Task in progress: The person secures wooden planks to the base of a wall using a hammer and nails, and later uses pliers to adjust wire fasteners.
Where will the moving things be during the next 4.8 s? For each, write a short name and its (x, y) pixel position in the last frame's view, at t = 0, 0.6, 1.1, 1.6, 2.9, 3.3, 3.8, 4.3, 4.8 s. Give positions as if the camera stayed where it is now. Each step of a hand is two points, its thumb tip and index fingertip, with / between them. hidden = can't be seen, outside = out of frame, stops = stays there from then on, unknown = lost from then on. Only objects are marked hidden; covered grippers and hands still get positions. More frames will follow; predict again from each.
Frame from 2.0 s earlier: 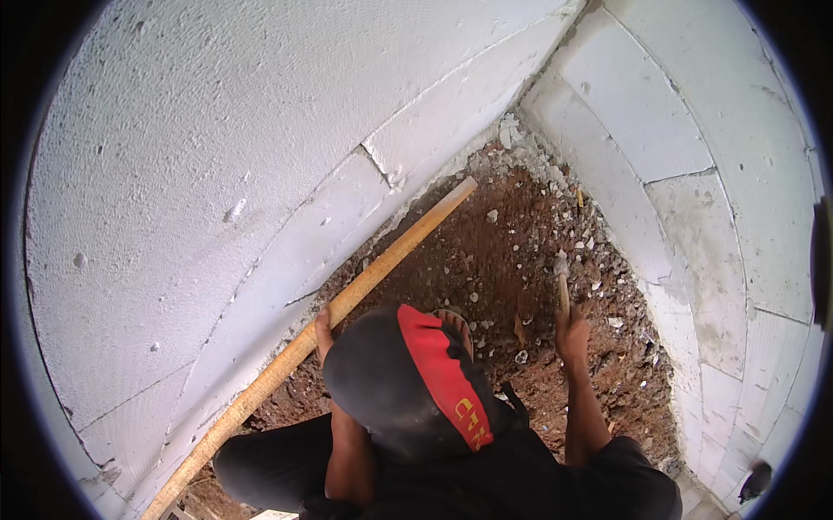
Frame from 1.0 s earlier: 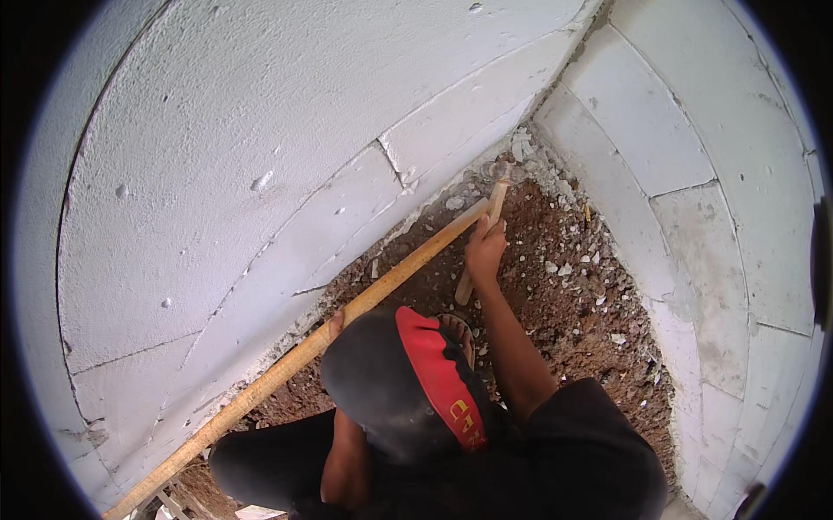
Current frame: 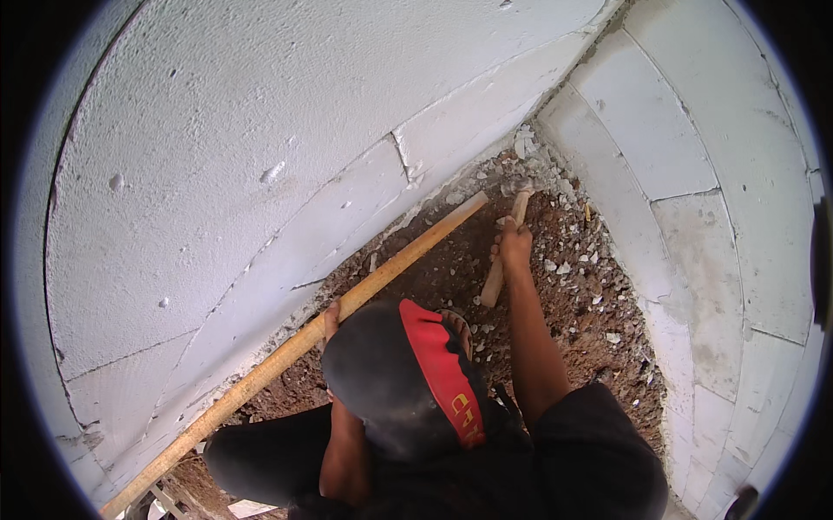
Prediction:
long yellowish wooden plank: (310, 334) (305, 326) (297, 319) (302, 313) (153, 428) (177, 394) (304, 321) (323, 291) (394, 254)
wooden-handled hammer: (510, 234) (537, 264) (537, 264) (537, 264) (537, 264) (537, 264) (537, 264) (537, 264) (542, 268)
long steel nail: hidden hidden hidden hidden hidden hidden (268, 382) (338, 352) (442, 311)
left hand: (322, 336)/(350, 328) (320, 303)/(335, 301) (319, 295)/(331, 298) (328, 279)/(334, 289) (344, 262)/(346, 263) (331, 256)/(324, 258) (302, 355)/(321, 353) (364, 341)/(365, 352) (436, 310)/(440, 314)
right hand: (504, 217)/(499, 227) (457, 235)/(468, 209) (425, 250)/(431, 233) (413, 232)/(431, 219) (386, 185)/(394, 178) (417, 200)/(420, 195) (412, 231)/(426, 221) (397, 232)/(414, 225) (512, 263)/(524, 236)

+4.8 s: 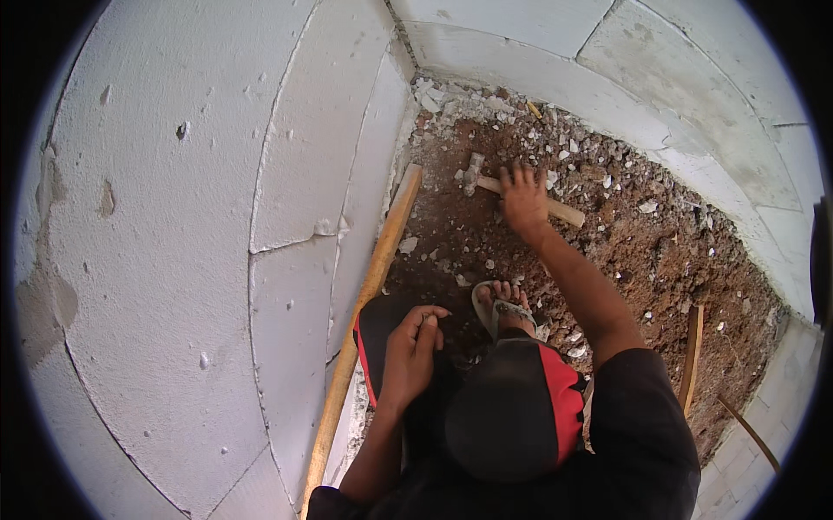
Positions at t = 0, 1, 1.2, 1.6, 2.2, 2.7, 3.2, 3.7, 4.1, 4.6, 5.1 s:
wooden-handled hammer: (521, 196) (591, 246) (489, 243) (613, 299) (520, 230) (607, 243) (608, 245) (603, 249) (553, 252) (529, 255) (532, 255)
long steel nail: (431, 318) (450, 287) (447, 307) (447, 307) (450, 272) (493, 268) (502, 274) stops
long steel nail: hidden hidden (436, 287) (431, 283) (425, 242) (484, 247) (464, 206) (444, 167) (417, 173) (417, 159) hidden
left hand: (428, 319)/(438, 316) (453, 291)/(463, 283) (438, 281)/(444, 275) (437, 275)/(446, 273) (430, 242)/(433, 233) (490, 253)/(487, 253) (495, 214)/(496, 213) (436, 185)/(435, 174) (422, 176)/(424, 172) (424, 153)/(429, 147) (443, 187)/(443, 183)
right hand: (495, 207)/(488, 176) (592, 276)/(604, 281) (513, 263)/(532, 260) (615, 319)/(625, 331) (533, 240)/(561, 234) (606, 256)/(622, 258) (612, 256)/(620, 259) (597, 269)/(604, 274) (527, 257)/(520, 263) (503, 262)/(497, 266) (514, 262)/(505, 266)

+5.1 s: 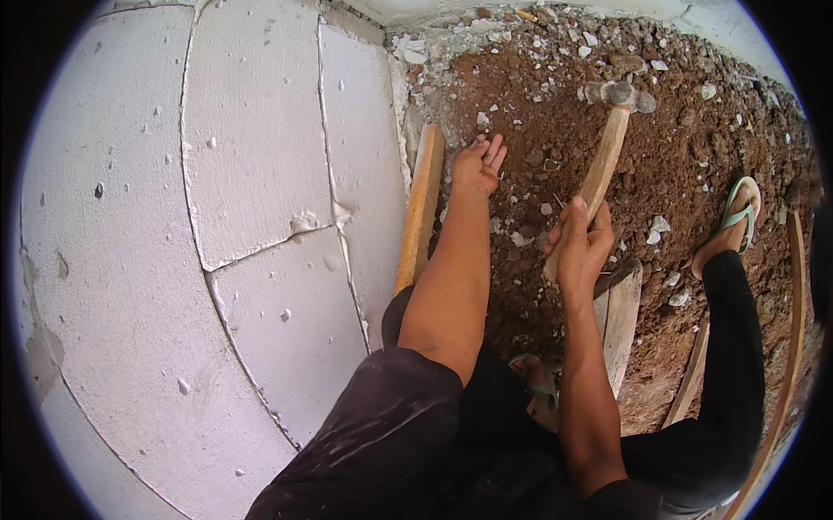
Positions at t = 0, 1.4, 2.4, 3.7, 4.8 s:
wooden-handled hammer: (597, 178) (575, 189) (549, 198) (554, 185) (541, 194)
left hand: (481, 136)/(482, 133) (466, 136)/(473, 132) (467, 135)/(473, 131) (463, 137)/(472, 132) (336, 119)/(353, 118)
right hand: (580, 197)/(572, 205) (560, 202)/(558, 207) (540, 207)/(537, 210) (536, 191)/(535, 198) (517, 195)/(515, 200)

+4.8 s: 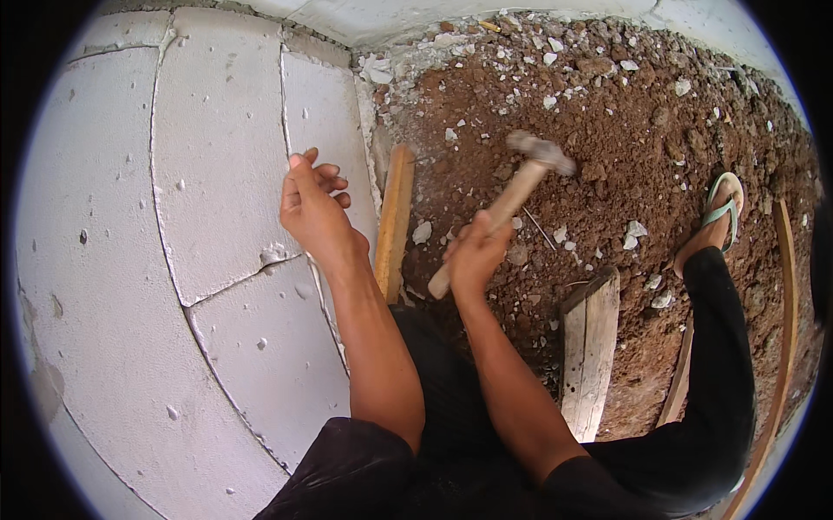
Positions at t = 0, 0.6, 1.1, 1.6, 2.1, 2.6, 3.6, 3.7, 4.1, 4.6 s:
wooden-handled hammer: (505, 208) (506, 211) (497, 198) (478, 203) (471, 210) (478, 204) (464, 201) (503, 190) (532, 213) (506, 211)
left hand: (291, 156)/(309, 151) (434, 157)/(436, 142) (426, 160)/(432, 155) (422, 160)/(425, 155) (294, 154)/(276, 128) (287, 158)/(278, 139) (290, 155)/(279, 138) (285, 158)/(275, 140) (290, 155)/(278, 137) (294, 150)/(282, 131)
right hand: (480, 212)/(480, 216) (497, 215)/(498, 218) (478, 201)/(478, 208) (467, 204)/(470, 211) (466, 212)/(466, 218) (470, 206)/(473, 210) (453, 202)/(456, 207) (494, 192)/(492, 197) (529, 210)/(525, 213) (491, 207)/(492, 212)

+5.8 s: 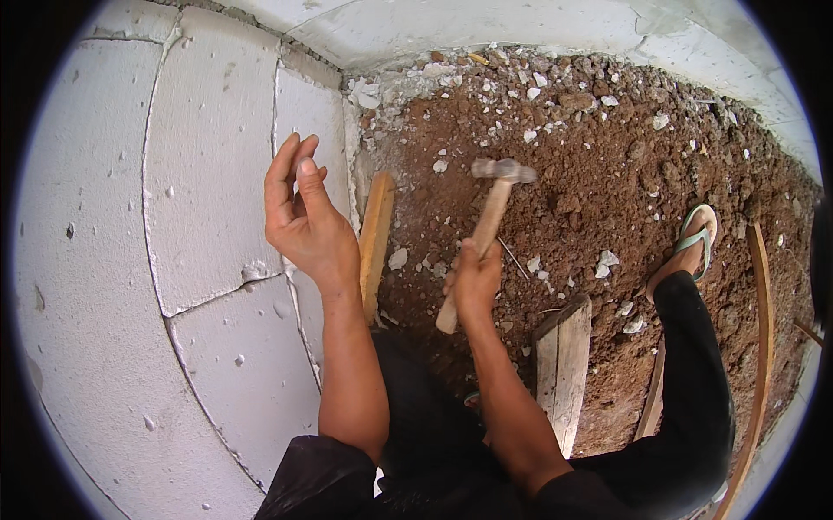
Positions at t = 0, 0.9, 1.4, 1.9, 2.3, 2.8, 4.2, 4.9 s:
wooden-handled hammer: (484, 234) (458, 255) (462, 252) (434, 260) (427, 257) (435, 272) (429, 264) (431, 266)
left hand: (304, 160)/(298, 139) (310, 154)/(305, 134) (315, 152)/(314, 134) (296, 159)/(301, 145) (311, 154)/(319, 142) (314, 154)/(331, 143) (445, 171)/(447, 161) (447, 170)/(448, 160)
right hand: (469, 242)/(472, 246) (447, 259)/(450, 265) (447, 265)/(447, 269) (418, 275)/(429, 281) (418, 269)/(425, 275) (426, 292)/(439, 293) (419, 289)/(437, 282) (421, 290)/(439, 282)

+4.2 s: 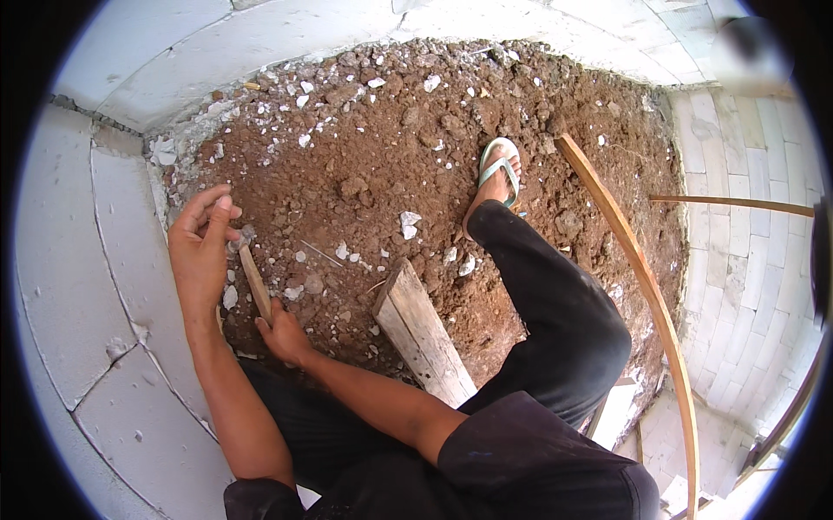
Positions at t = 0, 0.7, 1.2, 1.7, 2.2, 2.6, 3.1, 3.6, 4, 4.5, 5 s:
wooden-handled hammer: (259, 292) (261, 293) (263, 296) (260, 294) (257, 293) (243, 247) (247, 254) (246, 247) (244, 248) (253, 260) (253, 264)
left hand: (226, 198)/(229, 189) (227, 197)/(229, 188) (225, 195)/(227, 185) (222, 195)/(224, 185) (224, 195)/(226, 185) (272, 199)/(266, 190) (276, 196)/(272, 189) stops

